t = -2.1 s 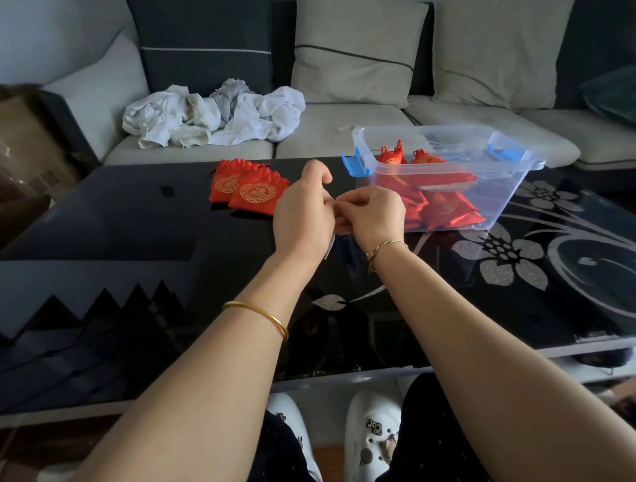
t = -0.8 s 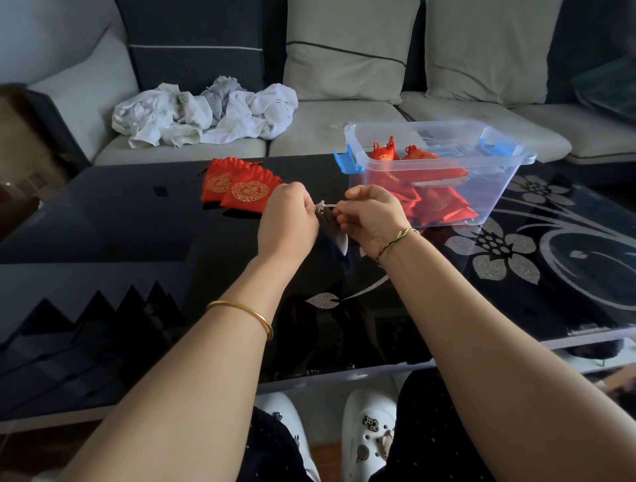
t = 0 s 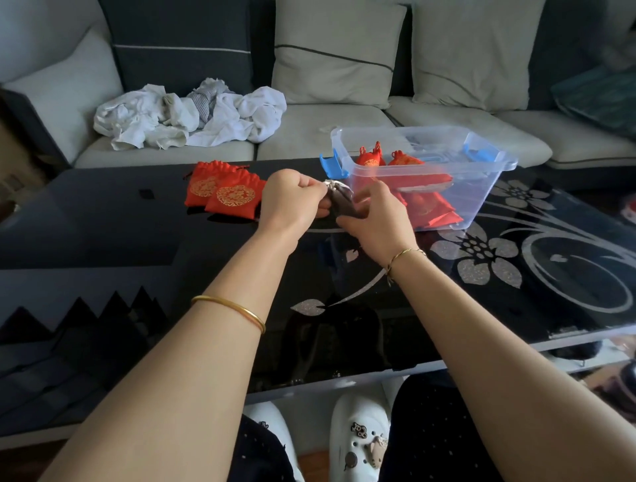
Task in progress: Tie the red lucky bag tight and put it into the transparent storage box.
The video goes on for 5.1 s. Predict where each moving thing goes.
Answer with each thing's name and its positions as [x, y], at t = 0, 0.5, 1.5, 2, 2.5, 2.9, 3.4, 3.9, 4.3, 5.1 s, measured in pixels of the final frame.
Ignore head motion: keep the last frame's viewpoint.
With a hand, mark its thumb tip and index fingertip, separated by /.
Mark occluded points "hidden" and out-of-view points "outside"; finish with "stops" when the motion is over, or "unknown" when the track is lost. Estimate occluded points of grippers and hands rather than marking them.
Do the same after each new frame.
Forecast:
gray drawstring pouch: [342, 201] [380, 129] [385, 148] stops
red pouch with gold emblem: [236, 194] [236, 194] [299, 241] [294, 290] [314, 236] [311, 234] [310, 234] [309, 234] [304, 237] [296, 251]
left hand: [319, 186]/[328, 191] [290, 178]/[294, 169] [289, 230]/[287, 220] [293, 276]/[266, 258] [299, 215]/[299, 209] [266, 199]/[277, 213] [258, 195]/[273, 204] [247, 196]/[256, 217] [215, 206]/[217, 209] [317, 186]/[320, 196]
right hand: [339, 215]/[354, 194] [385, 123]/[396, 132] [334, 236]/[326, 241] [329, 266]/[327, 257] [341, 196]/[337, 196] [349, 200]/[338, 189] [351, 208]/[345, 219] [362, 188]/[363, 212] [375, 200]/[382, 202] [318, 146]/[307, 172]

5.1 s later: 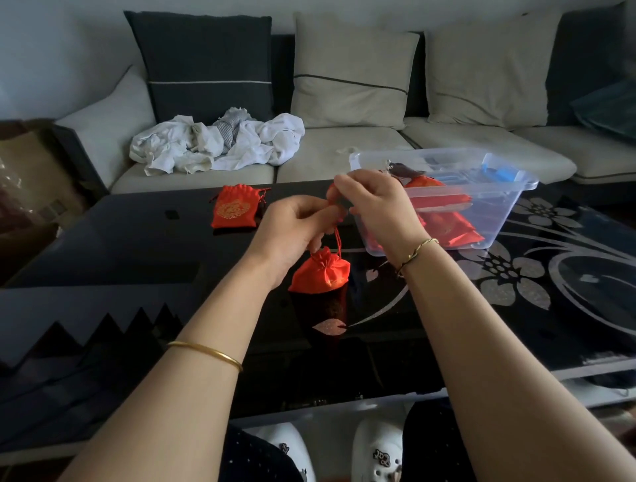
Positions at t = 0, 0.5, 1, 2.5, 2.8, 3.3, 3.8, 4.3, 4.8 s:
red pouch with gold emblem: [321, 272] [319, 269] [322, 276] [331, 280] [328, 278] [323, 271] [327, 272] [332, 270] [362, 254]
left hand: [339, 209]/[342, 219] [325, 203]/[335, 198] [329, 205]/[340, 180] [333, 220]/[342, 233] [316, 216]/[327, 223] [300, 207]/[299, 202] [331, 225]/[329, 220] [306, 218]/[310, 230] [340, 191]/[350, 209]
right hand: [341, 172]/[330, 196] [347, 197]/[348, 219] [333, 216]/[319, 227] [349, 202]/[338, 220] [323, 238]/[327, 229] [325, 227]/[321, 230] [332, 229]/[329, 231] [353, 232]/[352, 240] [379, 253]/[380, 251]

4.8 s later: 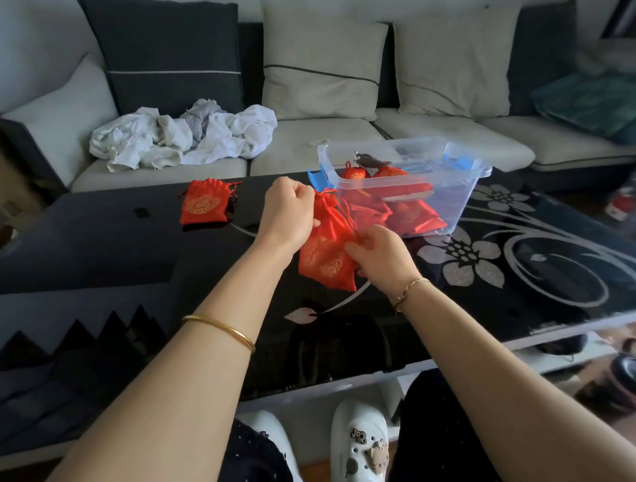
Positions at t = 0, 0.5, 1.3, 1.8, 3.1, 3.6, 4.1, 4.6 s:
red pouch with gold emblem: [328, 244] [364, 153] [363, 182] stops
red pouch with gold emblem: [206, 202] [206, 202] [207, 197] [218, 217] [279, 260] [277, 258] [279, 260] [288, 257]
left hand: [303, 183]/[314, 201] [304, 148]/[310, 140] [203, 199]/[204, 194] [226, 215]/[221, 212] [257, 235]/[261, 218] [228, 234]/[235, 227] [227, 237]/[231, 233] [194, 215]/[212, 232]
right hand: [344, 243]/[346, 241] [391, 126]/[385, 131] [260, 203]/[253, 200] [275, 216]/[270, 210] [320, 244]/[300, 226] [317, 227]/[312, 230] [349, 219]/[340, 225] [364, 216]/[362, 219]

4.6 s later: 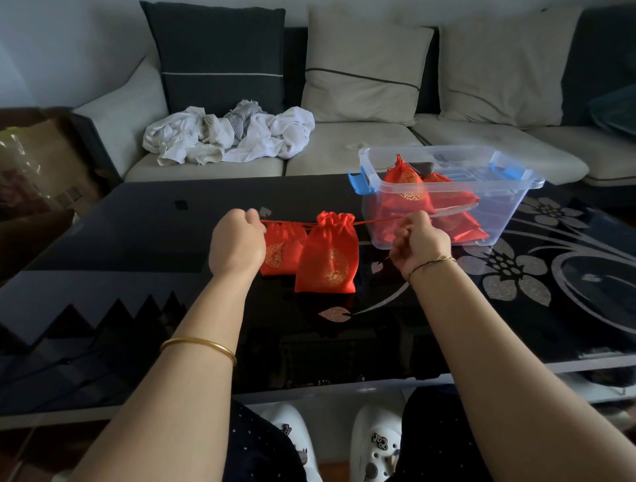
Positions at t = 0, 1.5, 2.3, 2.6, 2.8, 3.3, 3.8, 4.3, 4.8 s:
red pouch with gold emblem: [328, 255] [338, 272] [335, 278] [344, 280] [340, 271] [341, 267] [346, 282] [346, 281] [336, 279]
left hand: [244, 208]/[259, 226] [344, 199]/[348, 198] [343, 195]/[358, 176] [336, 206]/[347, 200] [321, 200]/[336, 201] [311, 195]/[319, 208] [353, 217]/[355, 222] [344, 216]/[348, 221] [327, 215]/[334, 217]
right hand: [407, 220]/[405, 222] [355, 222]/[367, 236] [344, 211]/[334, 218] [370, 194]/[365, 212] [376, 191]/[377, 210] [387, 214]/[390, 225] [380, 177]/[377, 197] [362, 211]/[354, 214] [341, 224]/[338, 216]

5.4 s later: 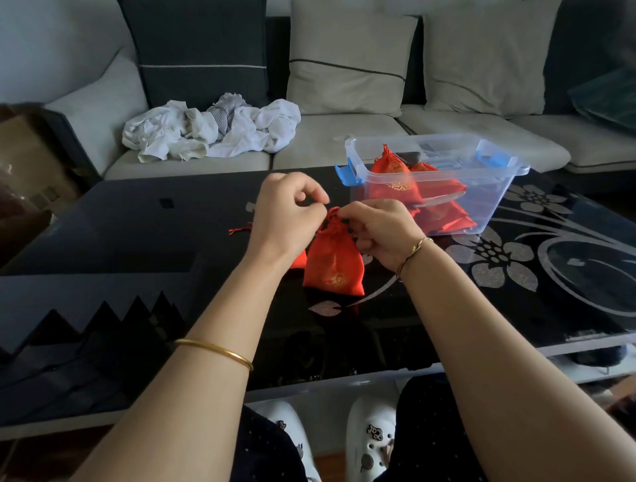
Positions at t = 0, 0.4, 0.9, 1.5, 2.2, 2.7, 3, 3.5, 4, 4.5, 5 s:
red pouch with gold emblem: [334, 259] [333, 264] [334, 258] [359, 243] [386, 160] stops
small plain red pouch: hidden hidden hidden hidden hidden [292, 247] [286, 248] [307, 240] [327, 259] stops
left hand: [315, 207]/[327, 200] [337, 213]/[339, 205] [311, 203]/[316, 210] [333, 186]/[344, 192] [336, 163]/[341, 157] [272, 244]/[256, 233] [266, 255]/[258, 258] [298, 228]/[297, 225] [314, 254]/[319, 248] [311, 250]/[316, 248] [310, 250]/[313, 246]
right hand: [337, 214]/[346, 221] [339, 215]/[349, 220] [357, 215]/[355, 218] [374, 239]/[372, 234] [400, 159]/[413, 159] [344, 192]/[330, 192] [294, 255]/[309, 262] [321, 258]/[327, 247] [359, 246]/[347, 228] [350, 254]/[344, 252] [347, 254]/[346, 258]

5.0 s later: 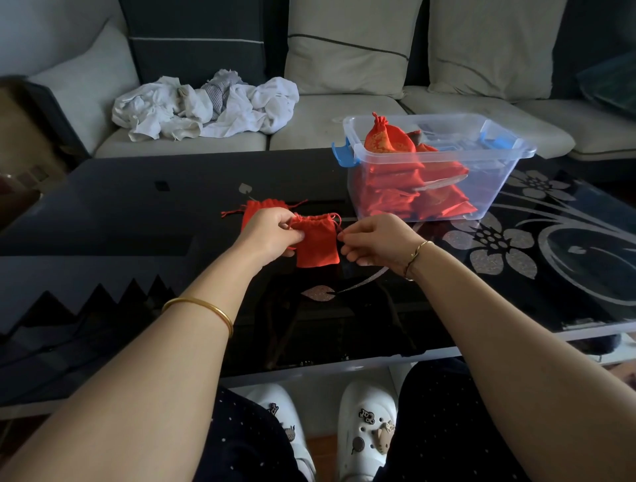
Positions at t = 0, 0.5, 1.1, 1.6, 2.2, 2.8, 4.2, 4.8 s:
small plain red pouch: [317, 241] [321, 242] [323, 243] [322, 225] [327, 249] [319, 236] [340, 239] [349, 249]
left hand: [303, 233]/[307, 229] [257, 214]/[265, 223] [242, 192]/[257, 217] [249, 153]/[265, 149] [338, 182]/[344, 184] [332, 195]/[337, 189] [296, 189]/[303, 188] [344, 213]/[344, 224]
right hand: [342, 238]/[340, 241] [384, 214]/[380, 218] [384, 200]/[384, 209] [405, 179]/[407, 183] [361, 142]/[345, 168] [341, 197]/[339, 216] [383, 206]/[382, 208] [364, 165]/[344, 192]

